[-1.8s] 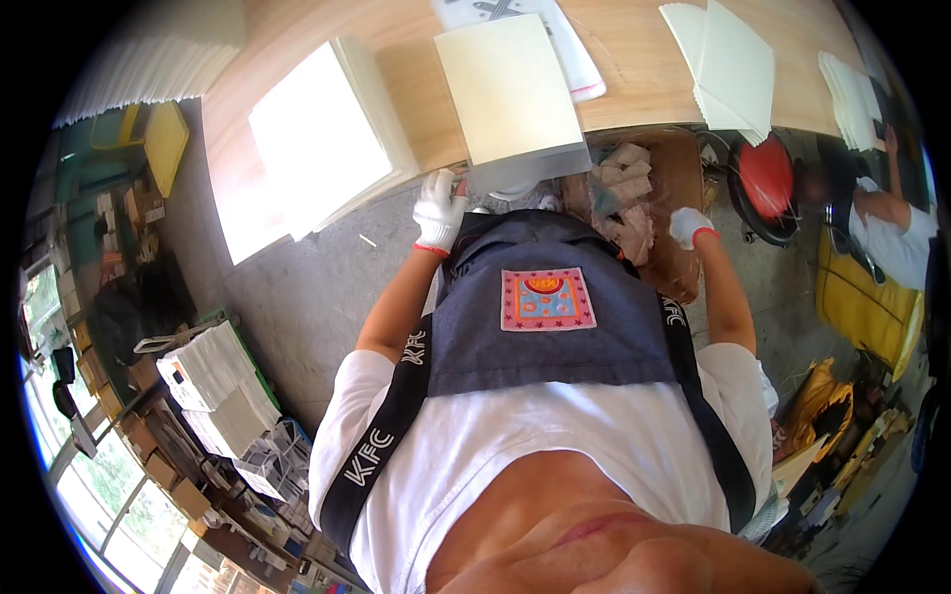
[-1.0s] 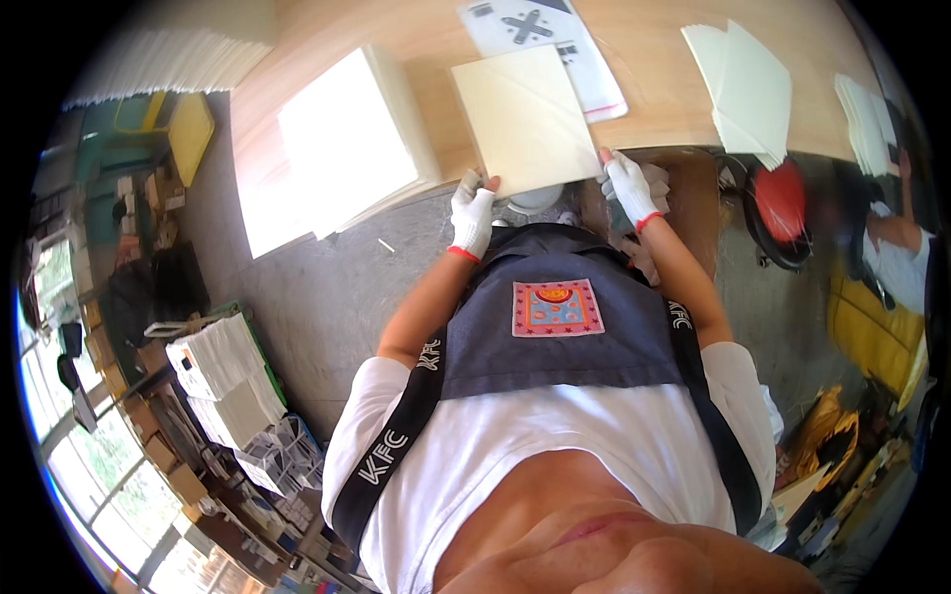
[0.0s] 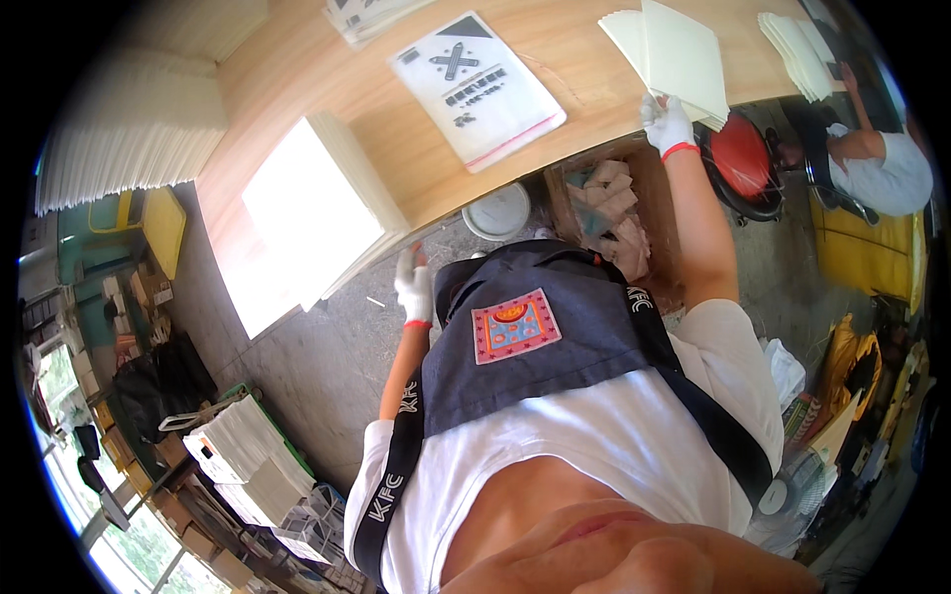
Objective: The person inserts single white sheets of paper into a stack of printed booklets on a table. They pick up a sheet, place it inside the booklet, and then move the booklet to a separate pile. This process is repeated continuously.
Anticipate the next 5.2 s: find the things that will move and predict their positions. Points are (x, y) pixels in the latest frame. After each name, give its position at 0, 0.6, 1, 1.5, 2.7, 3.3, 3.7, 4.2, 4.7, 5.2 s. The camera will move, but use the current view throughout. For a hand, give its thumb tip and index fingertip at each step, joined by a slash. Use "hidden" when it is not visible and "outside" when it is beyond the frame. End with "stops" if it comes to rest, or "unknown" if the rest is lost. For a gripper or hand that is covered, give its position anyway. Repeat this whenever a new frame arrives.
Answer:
cream paper sheet: (685, 56) (683, 60) (614, 139) (568, 162) (487, 116) (479, 134) (475, 143) (432, 154) (309, 207) (309, 207)
printed clear plastic sleeve: (477, 91) (477, 91) (471, 87) (467, 76) (487, 116) (483, 139) (475, 143) (432, 153) (309, 207) (309, 207)
left hand: (420, 258)/(418, 244) (463, 149)/(461, 129) (454, 153)/(457, 143) (457, 153)/(465, 137) (482, 208)/(487, 208) (465, 234)/(467, 217) (461, 213)/(454, 224) (410, 229)/(407, 220) (305, 307)/(295, 300) (469, 199)/(470, 190)
right hand: (670, 94)/(658, 94) (687, 89)/(683, 87) (673, 182)/(659, 163) (606, 211)/(597, 204) (506, 203)/(501, 194) (633, 200)/(634, 183) (546, 168)/(550, 167) (513, 174)/(506, 179) (416, 160)/(421, 180) (718, 118)/(710, 116)

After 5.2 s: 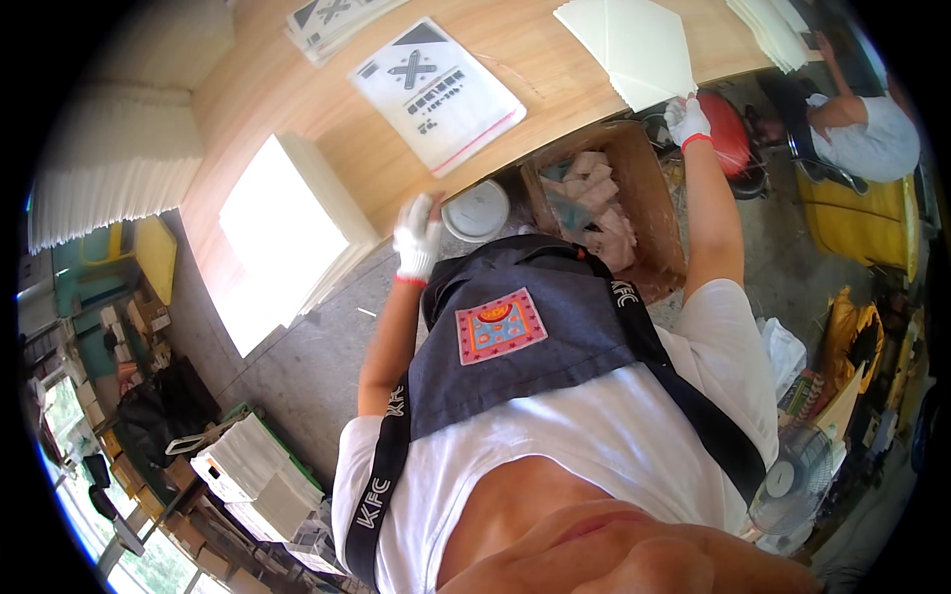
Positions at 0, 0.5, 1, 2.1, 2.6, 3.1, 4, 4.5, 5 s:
cream paper sheet: (651, 49) (672, 63) (528, 168) (457, 127) (447, 123) (452, 134) (439, 155) (284, 222) (283, 227)
printed clear plastic sleeve: (437, 97) (437, 97) (433, 90) (449, 124) (445, 130) (452, 142) (436, 156) (282, 223) (283, 227)
left hand: (437, 204)/(438, 195) (430, 155)/(426, 137) (417, 154)/(423, 143) (496, 199)/(503, 196) (446, 215)/(453, 213) (440, 230)/(436, 220) (426, 220)/(417, 207) (295, 312)/(277, 296) (436, 233)/(434, 216)
right hand: (690, 98)/(682, 97) (701, 101)/(699, 95) (601, 169)/(591, 164) (529, 167)/(519, 161) (467, 209)/(467, 203) (650, 214)/(655, 209) (523, 168)/(522, 176) (349, 228)/(367, 232) (662, 106)/(655, 112)

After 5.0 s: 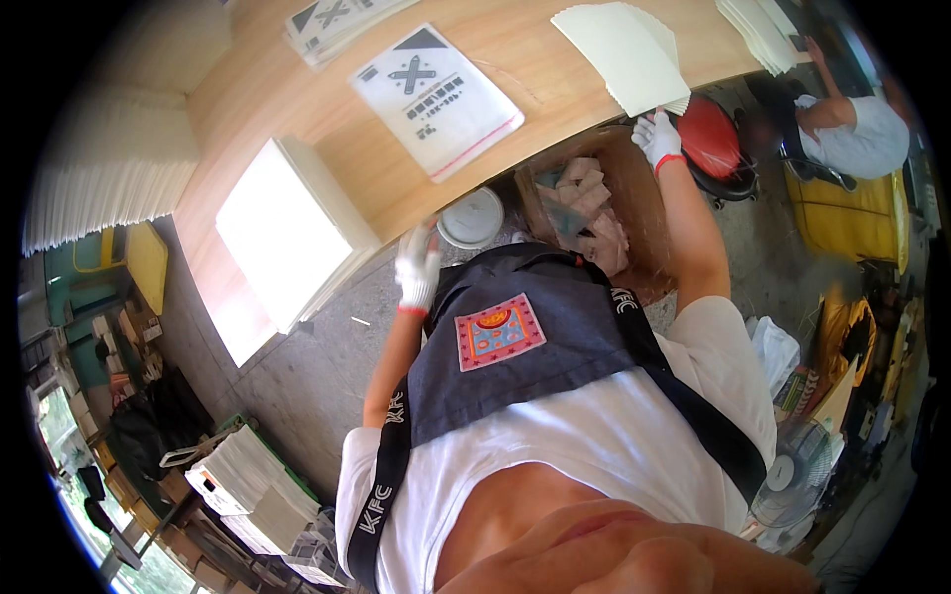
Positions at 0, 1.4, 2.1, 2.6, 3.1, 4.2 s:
cream paper sheet: (620, 59) (518, 159) (523, 160) (519, 154) (510, 160) (475, 191)
printed clear plastic sleeve: (437, 101) (422, 87) (423, 95) (421, 94) (421, 97) (396, 144)
left hand: (435, 239)/(433, 222) (415, 157)/(425, 131) (425, 163)/(409, 152) (429, 156)/(434, 160) (430, 162)/(430, 170) (436, 202)/(464, 189)
right hand: (655, 109)/(648, 116) (574, 195)/(569, 182) (576, 203)/(571, 191) (574, 195)/(569, 184) (564, 205)/(558, 187) (534, 236)/(529, 225)

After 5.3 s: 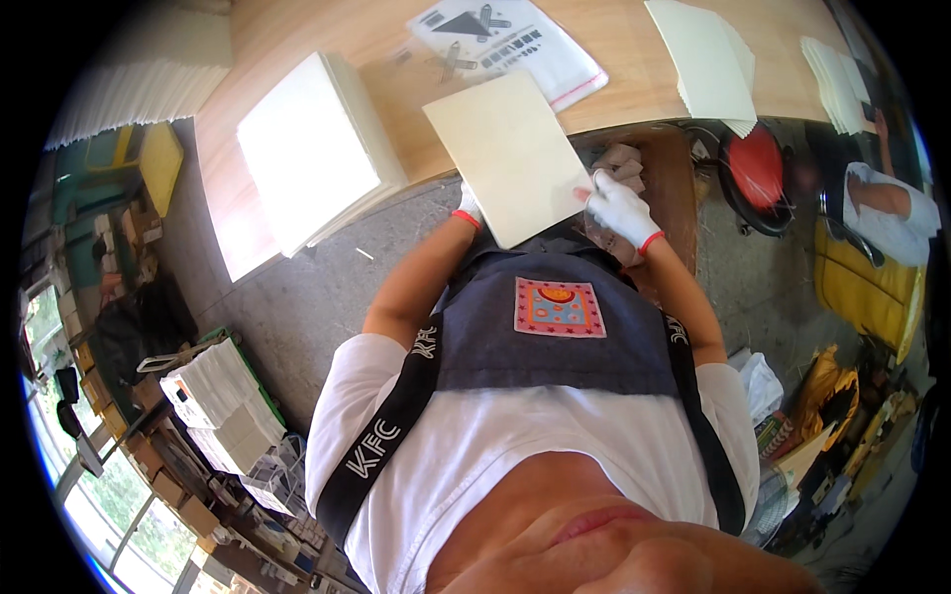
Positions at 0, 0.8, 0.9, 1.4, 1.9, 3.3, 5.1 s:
cream paper sheet: (508, 156) (531, 145) (516, 142) (515, 139) (528, 143) (528, 88) (513, 97)
printed clear plastic sleeve: (464, 77) (487, 64) (445, 78) (439, 92) (450, 84) (525, 85) (515, 104)
left hand: (474, 151)/(504, 146) (498, 154)/(528, 148) (488, 148)/(508, 139) (492, 142)/(512, 133) (475, 155)/(496, 143) (529, 178)/(529, 182) (462, 188)/(461, 175)
right hand: (588, 196)/(594, 189) (586, 198)/(576, 196) (615, 189)/(607, 182) (543, 206)/(544, 156) (589, 178)/(581, 173) (546, 149)/(540, 145) (668, 214)/(672, 212)

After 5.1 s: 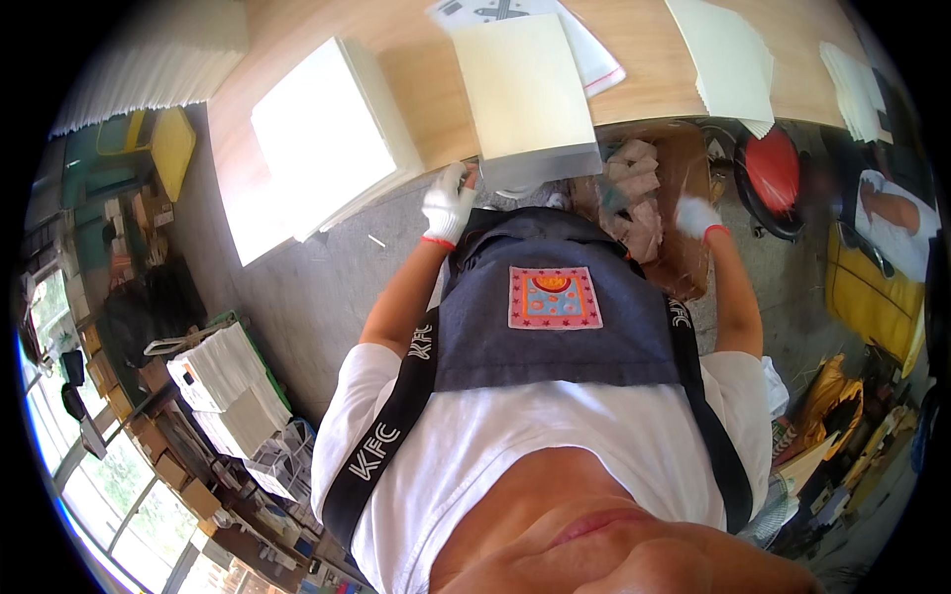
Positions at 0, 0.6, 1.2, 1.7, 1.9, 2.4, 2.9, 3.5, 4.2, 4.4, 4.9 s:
cream paper sheet: (523, 89) (501, 103) (318, 110) (324, 132) (331, 127) (315, 139) stops
printed clear plastic sleeve: (526, 97) (501, 103) (318, 110) (324, 132) (331, 127) (315, 139) stops
cream paper sheet: (721, 59) (721, 59) (721, 59) (721, 59) (721, 59) (721, 59) (709, 50) (674, 92) (587, 123) (585, 120) (561, 122)
printed clear plastic sleeve: (550, 15) (550, 15) (550, 15) (550, 15) (550, 15) (550, 15) (550, 15) (550, 15) (512, 20) (507, 19) (527, 77)
left hand: (474, 181)/(473, 167) (469, 163)/(461, 170) (281, 215)/(273, 200) (252, 163)/(280, 151) (266, 127)/(293, 120) (230, 202)/(211, 196) (543, 128)/(532, 90) (489, 100)/(492, 81) (471, 86)/(491, 66) (482, 96)/(487, 69) (540, 145)/(558, 139)
right hand: (679, 207)/(683, 205) (574, 138)/(582, 148) (414, 132)/(419, 140) (390, 57)/(390, 61) (334, 67)/(348, 73) (509, 68)/(501, 67) (711, 97)/(706, 103) (711, 150)/(706, 132) (635, 171)/(629, 165) (622, 169)/(615, 170) (595, 168)/(587, 166)

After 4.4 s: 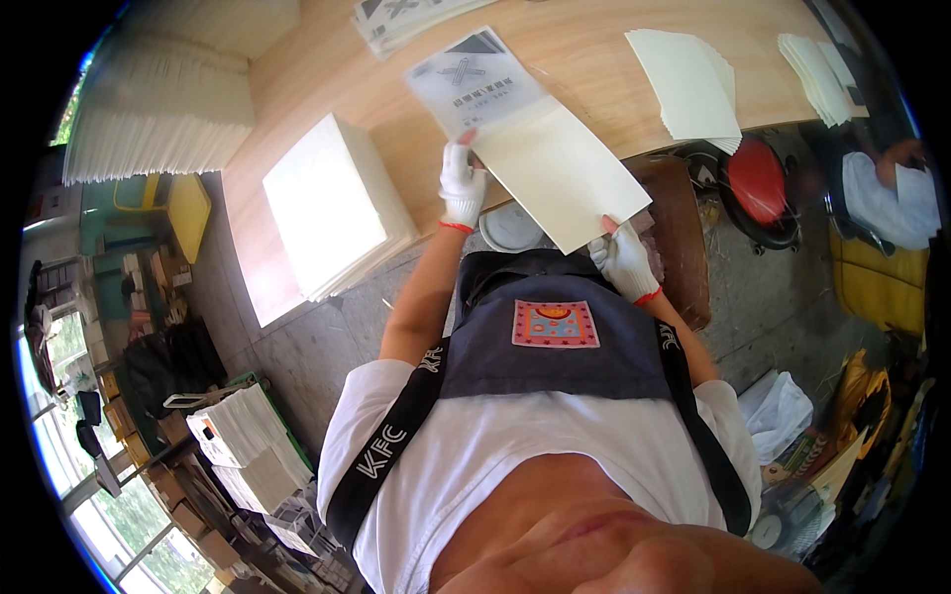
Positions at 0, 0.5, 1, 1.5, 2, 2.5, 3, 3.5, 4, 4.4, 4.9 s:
cream paper sheet: (560, 172) (541, 177) (506, 130) (497, 143) (498, 144) (492, 165) (325, 201) stops
printed clear plastic sleeve: (475, 89) (510, 137) (506, 127) (500, 145) (499, 144) (493, 165) (325, 201) stops
cream paper sheet: (682, 85) (682, 85) (682, 85) (682, 85) (682, 85) (682, 85) (682, 85) (682, 85) (682, 85) (687, 87) (683, 119)
left hand: (471, 159)/(473, 133) (531, 200)/(547, 193) (495, 215)/(501, 213) (480, 238)/(484, 237) (486, 226)/(484, 223) (472, 221)/(470, 220) (313, 284)/(303, 267) (450, 260)/(452, 251) (483, 165)/(482, 145) (471, 166)/(475, 150) (468, 164)/(470, 154)
right hand: (606, 215)/(599, 216) (581, 217)/(574, 216) (534, 212)/(528, 206) (628, 179)/(626, 181) (572, 198)/(570, 187) (573, 185)/(570, 196) (397, 206)/(410, 219) (693, 159)/(683, 163) (686, 131)/(682, 134) (681, 137)/(673, 138) (690, 161)/(685, 163)

